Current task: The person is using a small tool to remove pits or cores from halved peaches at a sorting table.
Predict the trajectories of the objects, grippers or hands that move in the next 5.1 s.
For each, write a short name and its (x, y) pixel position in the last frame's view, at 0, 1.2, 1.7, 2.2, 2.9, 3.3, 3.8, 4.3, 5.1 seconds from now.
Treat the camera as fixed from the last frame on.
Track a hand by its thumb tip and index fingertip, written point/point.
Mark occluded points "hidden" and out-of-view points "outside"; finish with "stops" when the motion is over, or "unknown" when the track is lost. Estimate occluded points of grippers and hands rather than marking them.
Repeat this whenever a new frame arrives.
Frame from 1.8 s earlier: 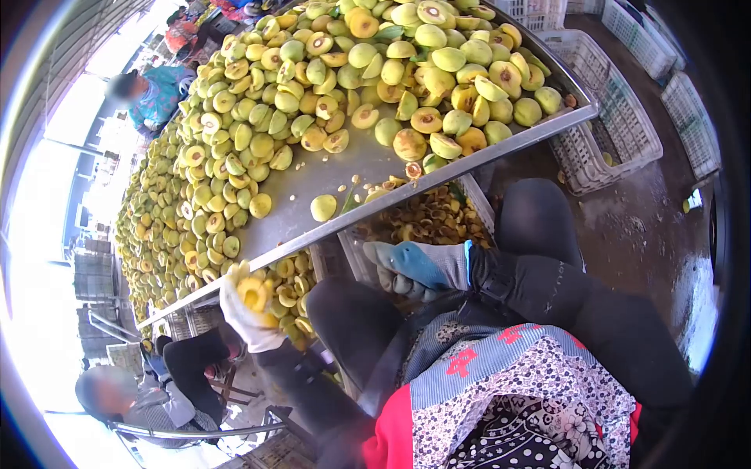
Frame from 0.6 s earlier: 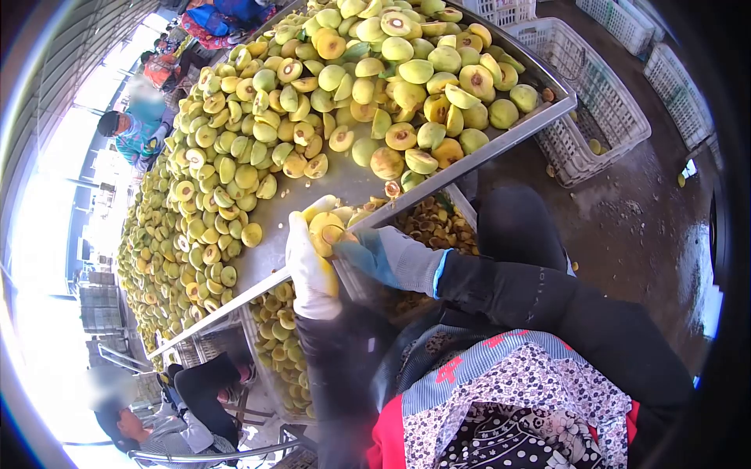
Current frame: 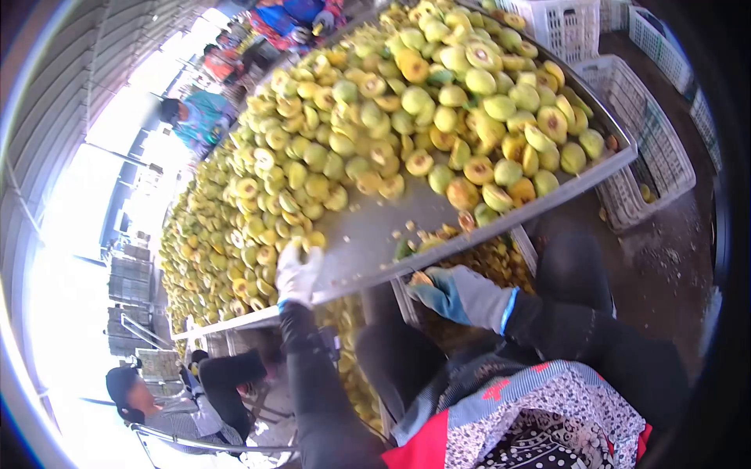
small pitting tool: (411, 278) (417, 265) hidden hidden (413, 282) (413, 254) (425, 263) (429, 256) (422, 267)
yellow-green peach half: (312, 243) (415, 258) (416, 266) (402, 271) hidden hidden hidden hidden hidden
green peach half: hidden (351, 225) (351, 225) (351, 225) (331, 218) (344, 232) (416, 259) (420, 257) (429, 263)
left hand: (315, 251)/(299, 243) (380, 247)/(404, 229) (389, 241)/(419, 245) (374, 243)/(395, 241) (336, 223)/(312, 210) (329, 219)/(344, 215) (382, 246)/(400, 234) (383, 256)/(397, 230) (398, 253)/(412, 241)
right hand: (416, 289)/(420, 285) (418, 277)/(410, 291) (421, 281)/(440, 317) (423, 305)/(433, 330) (417, 294)/(421, 298) (414, 269)/(413, 275) (425, 276)/(426, 282) (431, 272)/(421, 286) (425, 274)/(416, 297)

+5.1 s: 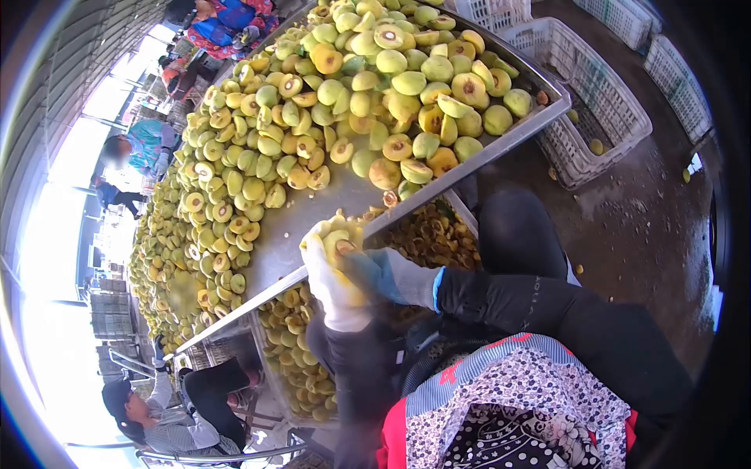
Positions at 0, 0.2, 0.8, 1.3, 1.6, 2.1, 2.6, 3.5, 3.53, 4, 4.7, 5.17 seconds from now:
small pitting tool: (346, 250) hidden hidden hidden hidden hidden hidden (358, 239) (358, 239) (355, 248) (349, 265) (345, 278)
green peach half: (340, 244) (331, 248) (318, 257) (334, 250) (337, 258) (271, 300) hidden hidden hidden hidden hidden hidden
orange-yellow peach half: (385, 174) (385, 174) (385, 174) (385, 174) (385, 174) (385, 174) (385, 170) (346, 236) (346, 237) (349, 245) (352, 256) (344, 259)
left hand: (313, 239)/(327, 225) (318, 239)/(337, 232) (317, 250)/(325, 235) (321, 228)/(339, 223) (336, 236)/(358, 238) (251, 286)/(255, 277) (393, 177)/(380, 154) (311, 223)/(339, 209) (311, 225)/(339, 210) (319, 223)/(343, 212) (329, 233)/(354, 228) (311, 242)/(337, 228)
right hand: (348, 256)/(347, 279) (350, 266)/(346, 275) (344, 301)/(330, 272) (354, 300)/(339, 277) (347, 275)/(376, 307) (351, 268)/(369, 309) (388, 194)/(384, 245) (360, 248)/(363, 254) (360, 249)/(359, 257) (354, 253)/(354, 273) (351, 270)/(378, 303) (349, 269)/(379, 305)

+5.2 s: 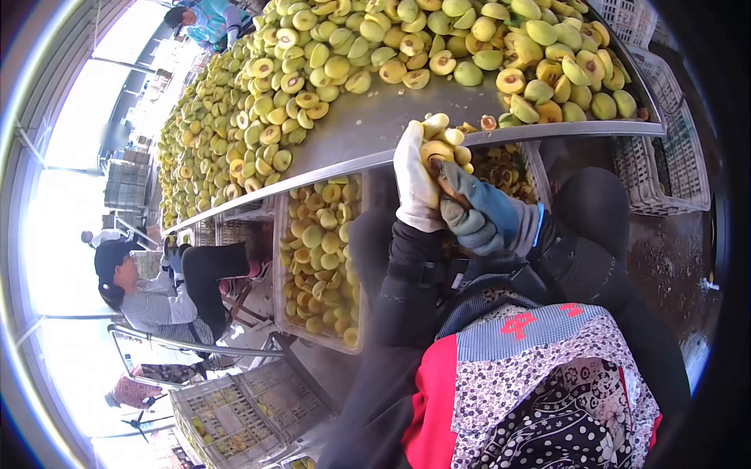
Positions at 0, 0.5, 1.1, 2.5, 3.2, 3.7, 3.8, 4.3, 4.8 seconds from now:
small pitting tool: (440, 172) (443, 208) (437, 183) (440, 176) (447, 170) (450, 173) (449, 173) (449, 172) (434, 189)
orange-yellow peach half: (437, 156) (324, 180) hidden hidden hidden hidden hidden hidden hidden
left hand: (412, 123)/(441, 122) (303, 161)/(310, 151) (306, 237)/(293, 244) (296, 227)/(278, 222) (293, 249)/(282, 242) (293, 274)/(276, 265) (294, 268)/(277, 256) (293, 229)/(277, 229) (300, 217)/(286, 213)
right hand: (449, 164)/(465, 215) (442, 186)/(448, 227) (440, 177)/(448, 210) (441, 174)/(452, 207) (447, 166)/(457, 198) (449, 171)/(460, 203) (449, 171)/(460, 203) (447, 169)/(460, 198) (424, 196)/(442, 200)

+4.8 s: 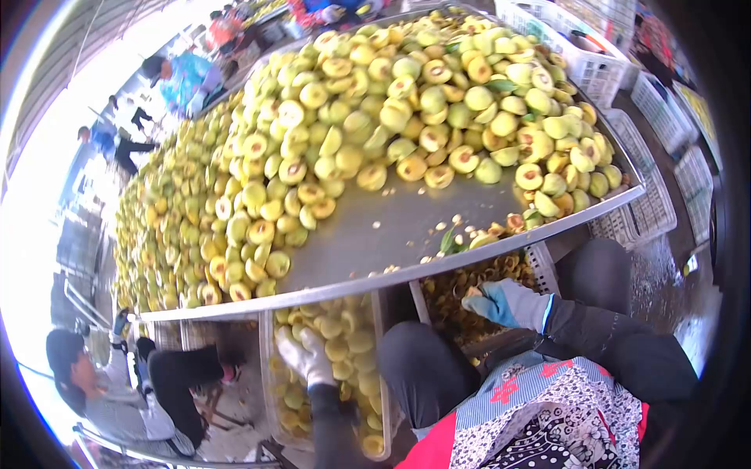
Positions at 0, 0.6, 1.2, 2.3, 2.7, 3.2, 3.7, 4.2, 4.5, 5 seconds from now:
small pitting tool: (473, 293) (496, 263) (513, 223) (490, 264) (480, 270) (497, 273) (499, 283) (502, 294) (503, 300) (501, 294)
yellow-green peach half: hidden (364, 144) (514, 221) (497, 254) (496, 259) (492, 262) (503, 274) (498, 268) (507, 280) (371, 323)
left hand: (305, 331)/(284, 325) (386, 142)/(357, 131) (520, 245)/(496, 183) (482, 240)/(482, 222) (481, 237)/(483, 230) (483, 242)/(485, 235) (507, 239)/(502, 253) (484, 249)/(495, 244) (504, 254)/(512, 267) (351, 303)/(351, 292)
right hand: (468, 303)/(477, 303) (504, 273)/(501, 286) (526, 221)/(503, 222) (501, 272)/(483, 278) (486, 281)/(470, 295) (506, 289)/(496, 286) (502, 299)/(494, 304) (511, 304)/(497, 310) (504, 293)/(519, 327) (506, 289)/(518, 326)

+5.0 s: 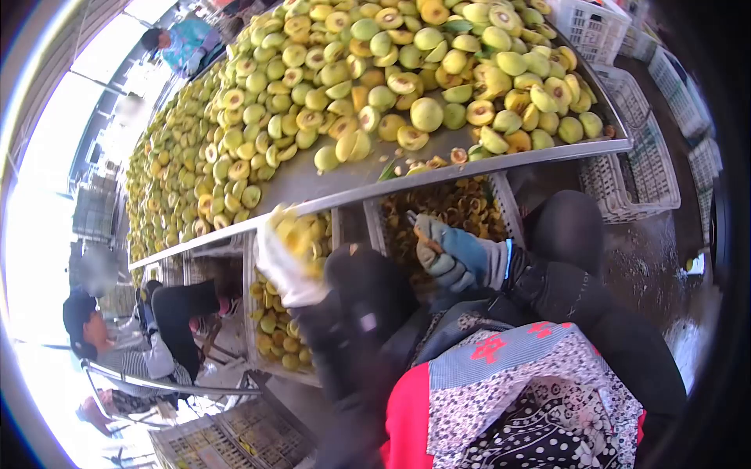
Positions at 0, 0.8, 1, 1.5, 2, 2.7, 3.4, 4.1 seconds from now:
small pitting tool: (415, 222) (402, 177) (405, 178) (406, 192) (401, 213) (394, 241) (424, 182) (418, 188)
yellow-green peach half: (327, 158) (340, 149) (393, 169) (414, 180) (414, 188) (341, 210) hidden hidden
yellow peach half: (346, 147) (346, 147) (346, 147) (346, 147) (346, 147) (346, 147) (347, 129) (326, 197)
left hand: (275, 219)/(281, 211) (321, 129)/(342, 129) (372, 142)/(394, 144) (382, 157)/(407, 154) (387, 159)/(415, 182) (299, 184)/(316, 190) (361, 125)/(350, 114) (319, 180)/(321, 172)
right hand: (422, 218)/(434, 258) (404, 187)/(393, 195) (407, 188)/(401, 200) (409, 202)/(405, 230) (414, 205)/(434, 256) (412, 259)/(408, 267) (427, 190)/(422, 202) (416, 195)/(413, 210)

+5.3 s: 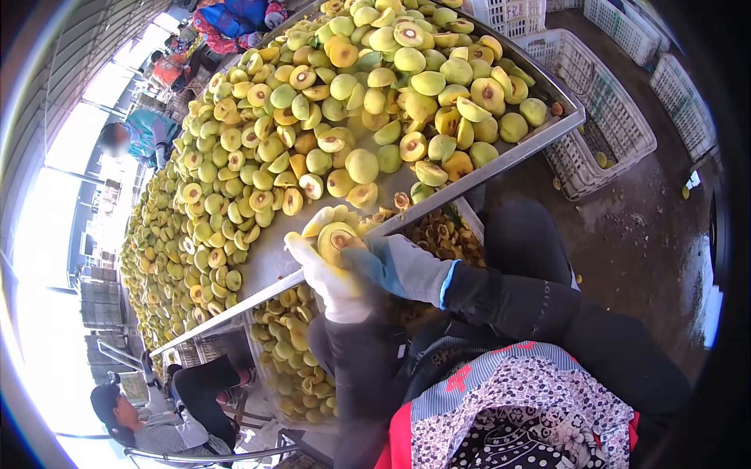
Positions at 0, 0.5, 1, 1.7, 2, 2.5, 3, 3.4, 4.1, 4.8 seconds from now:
small pitting tool: (349, 246) (349, 253) hidden hidden hidden (370, 222) (355, 242) (362, 249) hidden hidden
yellow-green peach half: (338, 243) (340, 250) (358, 257) (307, 275) hidden hidden hidden hidden hidden hidden
peach half with red pit: (311, 185) (311, 185) (311, 185) (311, 185) (311, 185) (334, 195) (339, 238) (353, 243) (358, 266) (357, 271)
left hand: (291, 237)/(326, 213) (307, 239)/(329, 222) (329, 233)/(352, 236) (271, 265)/(282, 262) (237, 288)/(230, 281) (350, 201)/(341, 186) (299, 221)/(336, 210) (310, 226)/(346, 218) (328, 243)/(350, 237) (339, 248)/(366, 252)
right hand: (349, 257)/(355, 260) (351, 265)/(355, 275) (363, 270)/(372, 303) (364, 291)/(380, 310) (363, 271)/(362, 299) (376, 239)/(369, 251) (357, 256)/(361, 261) (364, 263)/(370, 265) (365, 279)/(387, 314) (365, 288)/(393, 323)

